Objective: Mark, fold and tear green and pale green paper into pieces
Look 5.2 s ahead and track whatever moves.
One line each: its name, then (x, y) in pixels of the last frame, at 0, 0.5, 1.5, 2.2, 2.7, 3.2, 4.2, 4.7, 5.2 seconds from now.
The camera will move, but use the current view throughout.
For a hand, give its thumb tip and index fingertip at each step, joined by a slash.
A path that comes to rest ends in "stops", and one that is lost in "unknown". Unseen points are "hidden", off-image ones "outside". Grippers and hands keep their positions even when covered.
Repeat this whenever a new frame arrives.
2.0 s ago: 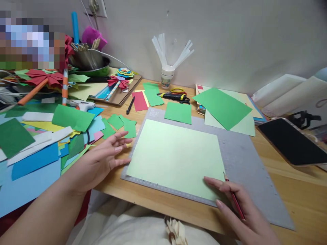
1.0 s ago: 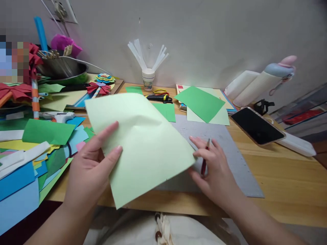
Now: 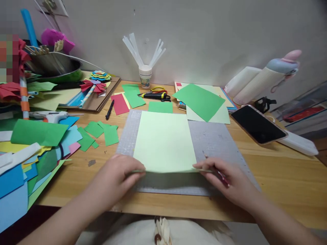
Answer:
large pale green paper sheet: (165, 144) (170, 135) (171, 138) (169, 138) (169, 138) (168, 138) (170, 138) (172, 139) (166, 140)
red pencil: (221, 177) (163, 161) (157, 178) (156, 177) (155, 179) (155, 179) (155, 179) (157, 189) (190, 180)
left hand: (140, 171)/(145, 171) (153, 140)/(150, 145) (151, 142)/(148, 140) (146, 139)/(146, 138) (139, 131)/(142, 132) (139, 131)/(142, 132) (147, 143)/(145, 134) stops
right hand: (205, 170)/(200, 167) (161, 166)/(156, 166) (159, 179)/(149, 179) (160, 178)/(149, 179) (158, 180)/(149, 180) (158, 181)/(150, 182) (159, 181)/(150, 182) (158, 190)/(153, 184) (189, 172)/(182, 161)

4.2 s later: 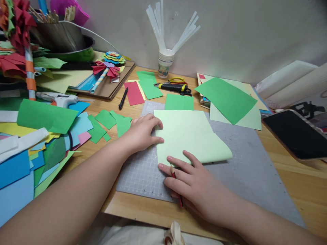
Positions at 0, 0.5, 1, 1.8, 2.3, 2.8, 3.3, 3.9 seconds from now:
large pale green paper sheet: (190, 137) (192, 139) (187, 139) (191, 134) (185, 131) (184, 131) (188, 134) (188, 138)
red pencil: (177, 186) (178, 199) (218, 194) (245, 147) (242, 137) stops
left hand: (164, 140)/(161, 130) (162, 140)/(161, 130) (162, 138)/(160, 128) (197, 169)/(203, 164) (216, 176)/(220, 164) (220, 175)/(221, 163) (193, 178)/(195, 170) (148, 178)/(164, 172)
right hand: (179, 188)/(167, 187) (176, 197)/(170, 190) (215, 182)/(205, 168) (252, 145)/(240, 144) (230, 153)/(216, 149) (223, 152)/(212, 145) stops

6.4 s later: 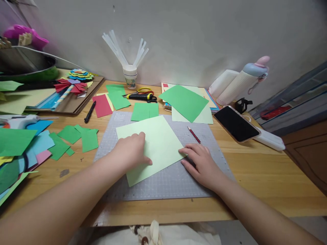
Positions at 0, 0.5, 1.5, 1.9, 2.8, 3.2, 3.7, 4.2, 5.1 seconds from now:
large pale green paper sheet: (152, 145) (151, 148) (132, 83) (144, 145) (147, 164) (149, 164) (148, 141) stops
left hand: (151, 162)/(144, 145) (143, 149)/(144, 152) (115, 107)/(112, 104) (140, 159)/(145, 152) (112, 174)/(131, 168) (115, 178)/(132, 171) (131, 160)/(135, 145) (148, 174)/(155, 162) (150, 173)/(155, 161)
right hand: (184, 160)/(180, 153) (184, 159)/(180, 150) (209, 146)/(212, 133) (175, 172)/(165, 154) (181, 166)/(162, 165) (183, 165)/(175, 162) (175, 150)/(186, 158) (176, 154)/(175, 142) (190, 173)/(186, 163)

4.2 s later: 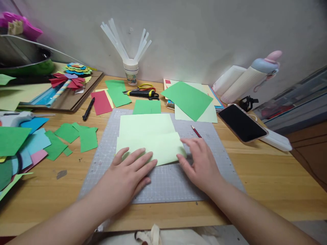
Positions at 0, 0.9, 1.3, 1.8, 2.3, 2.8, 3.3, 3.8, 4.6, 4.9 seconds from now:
large pale green paper sheet: (150, 140) (150, 139) (149, 140) (149, 141) (149, 140) (149, 141) (150, 142) (156, 166) (151, 177) (162, 161)
left hand: (151, 176)/(158, 163) (152, 176)/(158, 162) (170, 184)/(168, 163) (137, 186)/(137, 169) (106, 198)/(116, 175) (108, 199)/(115, 194) (137, 146)/(131, 138) (137, 201)/(141, 200) (87, 232)/(111, 218) (94, 151)/(113, 148)
right hand: (180, 155)/(179, 142) (195, 175)/(189, 164) (181, 174)/(176, 160) (191, 172)/(182, 161) (193, 173)/(185, 162) (191, 168)/(188, 165) (181, 137)/(177, 136) (185, 130)/(179, 127) (173, 126)/(176, 128) (199, 155)/(195, 154)

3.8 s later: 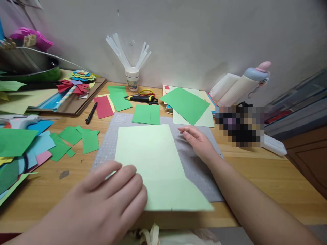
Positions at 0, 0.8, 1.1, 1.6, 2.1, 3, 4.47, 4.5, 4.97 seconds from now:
large pale green paper sheet: (153, 167) (149, 179) (160, 163) (156, 173) (158, 174) (155, 167) (162, 156) stops
left hand: (135, 198)/(139, 198) (89, 227)/(111, 215) (97, 153)/(114, 150) (133, 143)/(140, 140) (133, 143)/(142, 134) (129, 138)/(137, 128) (139, 143)/(142, 132) (138, 143)/(141, 132) (135, 153)/(141, 141)
right hand: (182, 134)/(177, 131) (171, 130)/(173, 132) (196, 158)/(192, 157) (195, 144)/(200, 132) (189, 143)/(189, 125) (193, 138)/(197, 122) (195, 151)/(197, 140) (195, 153)/(197, 142) (195, 165)/(197, 155)

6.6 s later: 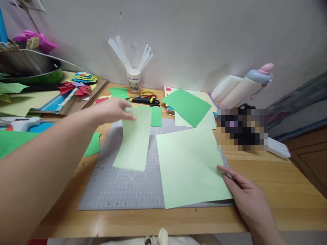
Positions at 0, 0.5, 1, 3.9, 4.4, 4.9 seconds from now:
large pale green paper sheet: (192, 167) (193, 167) (185, 163) hidden hidden hidden
narrow pale green paper strip: hidden (130, 127) (129, 131) (134, 129) (150, 110) (152, 122)
right hand: (222, 175)/(217, 169) (224, 173)/(219, 167) (218, 172)/(213, 164) (125, 119)/(123, 109) (168, 108)/(174, 104) (169, 156)/(174, 149)

